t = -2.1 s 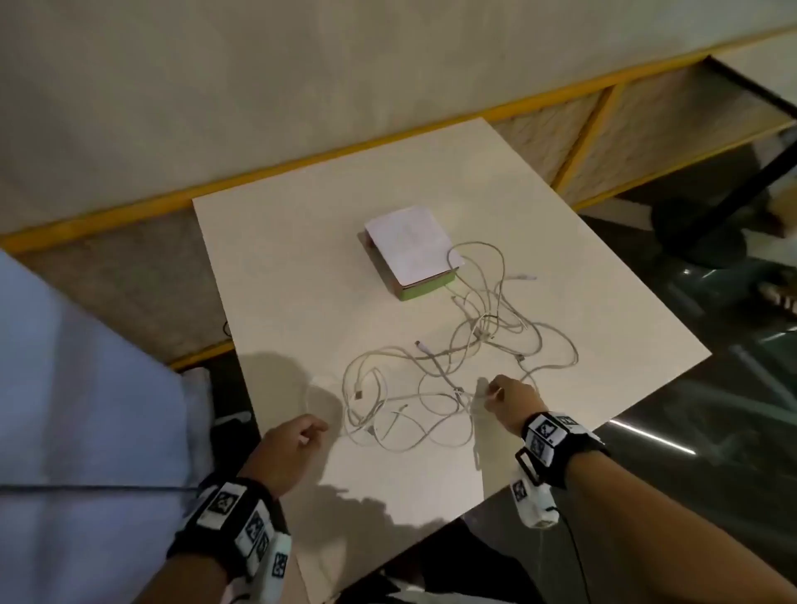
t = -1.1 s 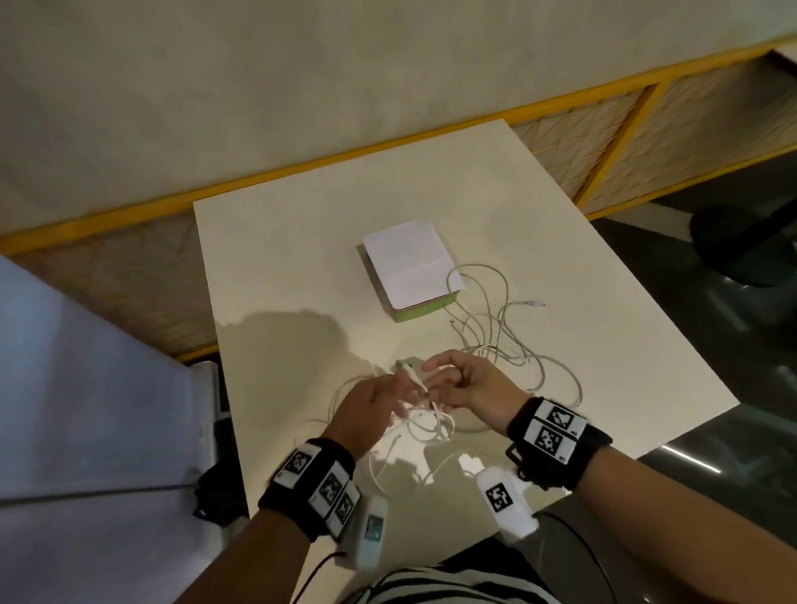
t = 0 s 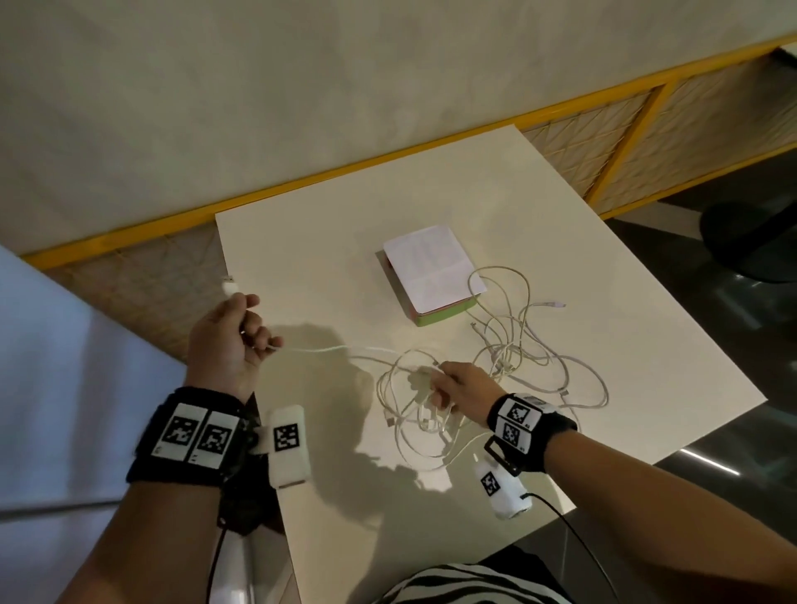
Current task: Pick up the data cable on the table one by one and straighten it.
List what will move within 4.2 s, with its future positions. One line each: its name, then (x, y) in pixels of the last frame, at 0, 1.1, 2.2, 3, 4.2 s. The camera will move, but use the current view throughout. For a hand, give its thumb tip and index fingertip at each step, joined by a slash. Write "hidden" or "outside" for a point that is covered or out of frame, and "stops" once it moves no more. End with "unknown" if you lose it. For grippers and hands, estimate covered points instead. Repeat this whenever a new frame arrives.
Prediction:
bunch of white data cables: (423, 380) (428, 383) (429, 382) (393, 374) (497, 373)
left hand: (241, 296)/(258, 305) (326, 282)/(331, 299) (386, 342)/(394, 366) (360, 326)/(367, 348) (162, 426)/(180, 443)
right hand: (431, 373)/(437, 392) (416, 419)/(419, 420) (415, 370)/(413, 347) (393, 388)/(394, 327) (664, 323)/(653, 328)

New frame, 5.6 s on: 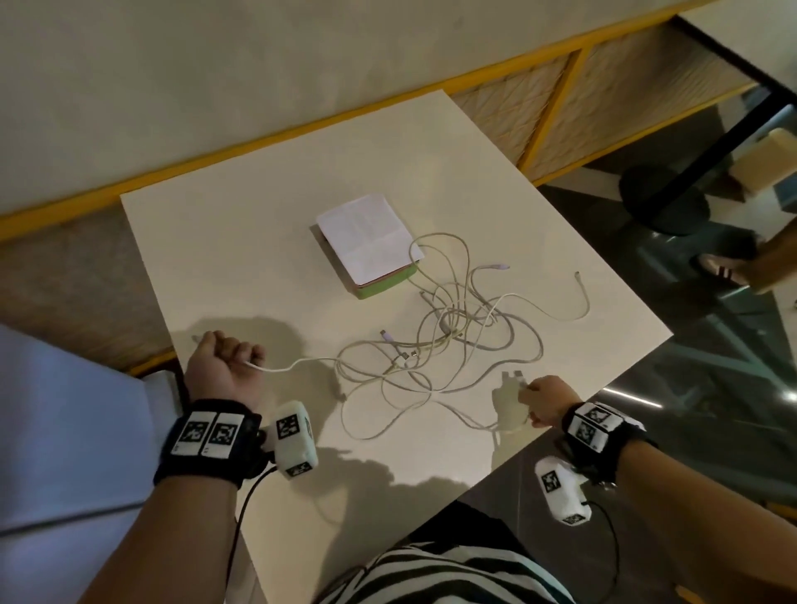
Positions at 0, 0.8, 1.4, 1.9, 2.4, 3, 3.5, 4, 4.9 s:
bunch of white data cables: (430, 355) (400, 352) (364, 362) (342, 363) (361, 357) (375, 341) (382, 331) (396, 314) (444, 359)
left hand: (214, 332)/(221, 339) (262, 341)/(279, 346) (101, 348)/(117, 376) (235, 293)/(244, 325) (32, 308)/(42, 347) (245, 305)/(242, 330) (367, 314)/(351, 343) (189, 272)/(194, 326) (218, 298)/(243, 315)
right hand: (522, 395)/(527, 407) (277, 356)/(278, 337) (408, 343)/(418, 359) (369, 376)/(341, 309) (383, 361)/(389, 364) (406, 294)/(415, 301) (394, 310)/(387, 292) (456, 330)/(482, 341) (552, 329)/(567, 340)

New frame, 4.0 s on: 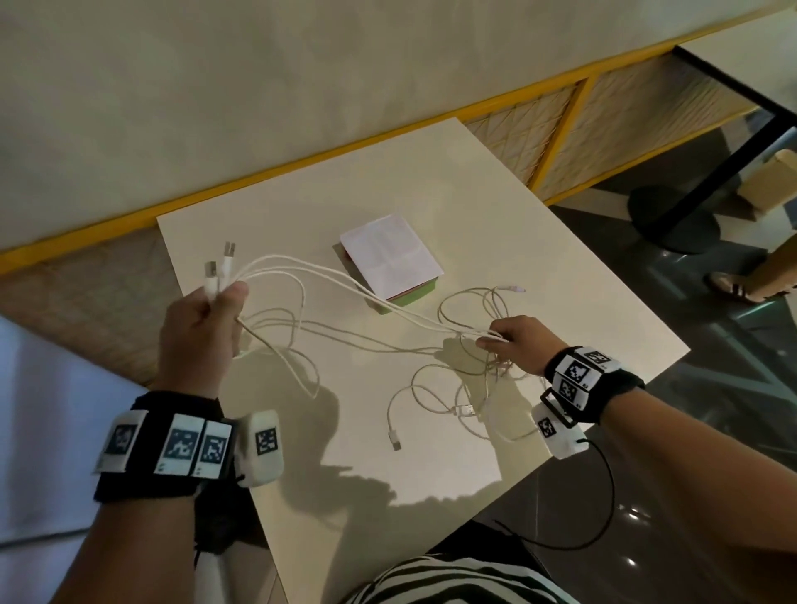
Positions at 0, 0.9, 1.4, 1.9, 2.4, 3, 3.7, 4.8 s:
bunch of white data cables: (423, 326) (468, 370) (443, 371) (412, 372) (389, 341) (390, 374) (422, 336) (436, 331)
left hand: (239, 285)/(241, 335) (260, 310)/(283, 325) unknown
right hand: (478, 343)/(504, 354) (571, 343)/(586, 354) (566, 387)/(557, 352) (403, 425)/(372, 432) (367, 378)/(366, 376) (341, 311)/(340, 295) (459, 333)/(468, 354) (498, 335)/(517, 358)

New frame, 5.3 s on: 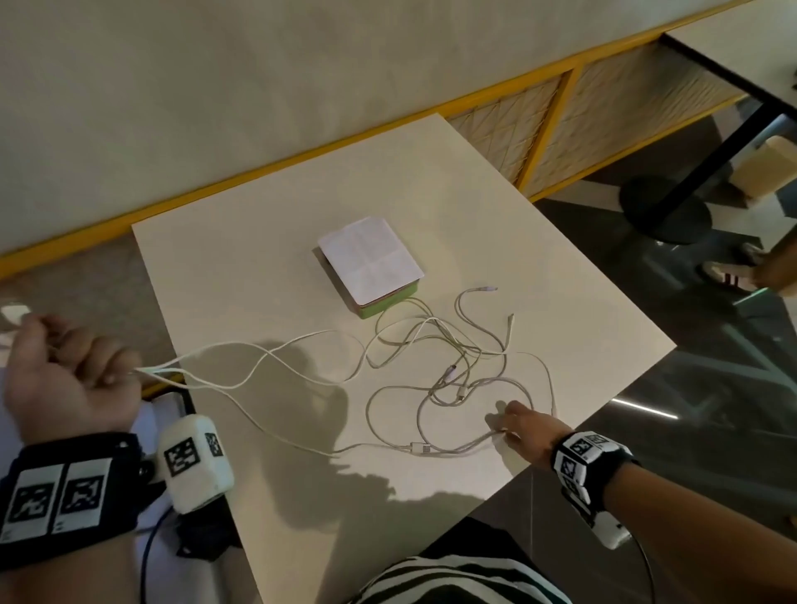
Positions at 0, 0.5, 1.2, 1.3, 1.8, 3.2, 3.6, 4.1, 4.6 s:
bunch of white data cables: (417, 361) (409, 352) (365, 357) (368, 351) (364, 359) (375, 348) (355, 340) (348, 340) (362, 343)
left hand: (45, 326)/(54, 352) (5, 341)/(30, 362) (340, 318)/(344, 300) (343, 319)/(346, 314) (322, 303)/(325, 338) (250, 297)/(277, 336) (316, 313)/(320, 337) (192, 274)/(220, 298) (139, 283)/(174, 301)
right hand: (504, 434)/(489, 422) (416, 454)/(412, 430) (352, 321)/(350, 315) (358, 302)/(354, 300) (363, 327)/(356, 316) (405, 295)/(395, 268) (340, 358)/(313, 346) (422, 338)/(422, 338) (451, 366)/(462, 367)

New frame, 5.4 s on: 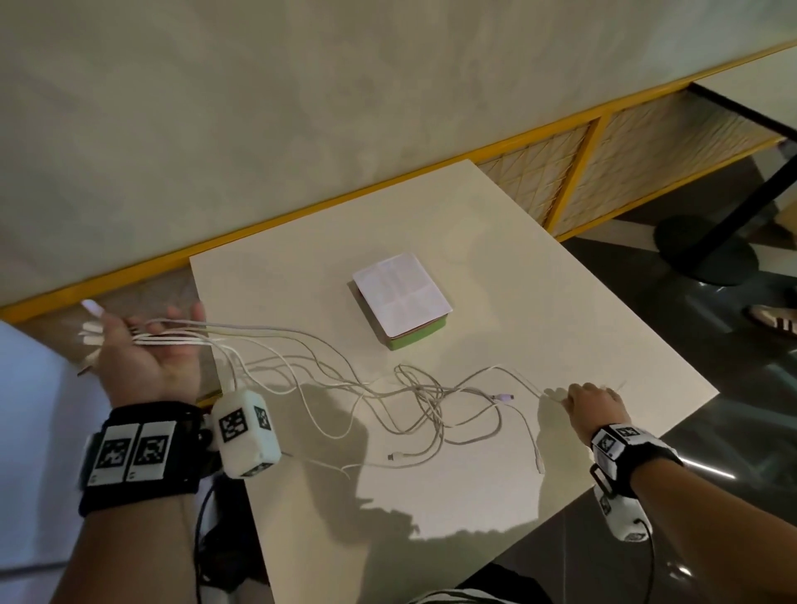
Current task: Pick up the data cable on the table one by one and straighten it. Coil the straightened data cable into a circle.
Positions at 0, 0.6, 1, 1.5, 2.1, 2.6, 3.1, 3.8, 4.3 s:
bunch of white data cables: (380, 392) (302, 361) (307, 373) (373, 425) (364, 385) (354, 389) (348, 382) (343, 401) (350, 400)
left hand: (101, 309)/(132, 325) (234, 322)/(255, 337) (218, 327)/(229, 346) (218, 415)/(224, 427) (324, 406)/(334, 440) (362, 368)/(393, 399) (320, 353)/(349, 372) (207, 322)/(216, 344) (202, 349)/(198, 359)
right hand: (570, 397)/(572, 397) (296, 393)/(285, 332) (320, 387)/(336, 391) (402, 432)/(426, 445) (375, 388)/(389, 395) (363, 394)/(381, 401) (353, 393)/(372, 409) (402, 415)/(405, 409) (432, 396)/(430, 373)

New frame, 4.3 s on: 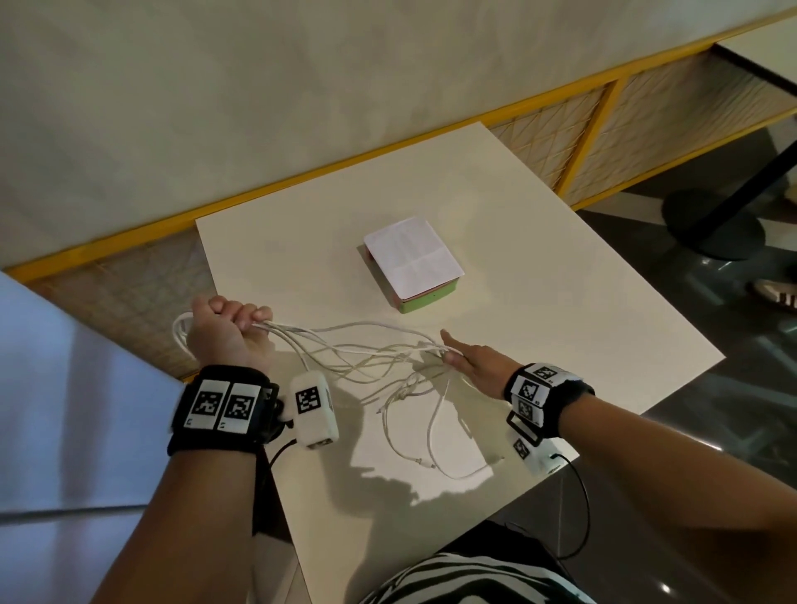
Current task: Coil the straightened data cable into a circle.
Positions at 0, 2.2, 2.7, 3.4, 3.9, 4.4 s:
bunch of white data cables: (367, 355) (350, 361) (380, 362) (350, 358) (410, 374) (432, 384)
right hand: (446, 354)/(443, 333) (508, 362)/(519, 377) (486, 376)/(487, 326) (336, 361)/(373, 374) (471, 394)/(500, 398) (504, 406)/(515, 399)

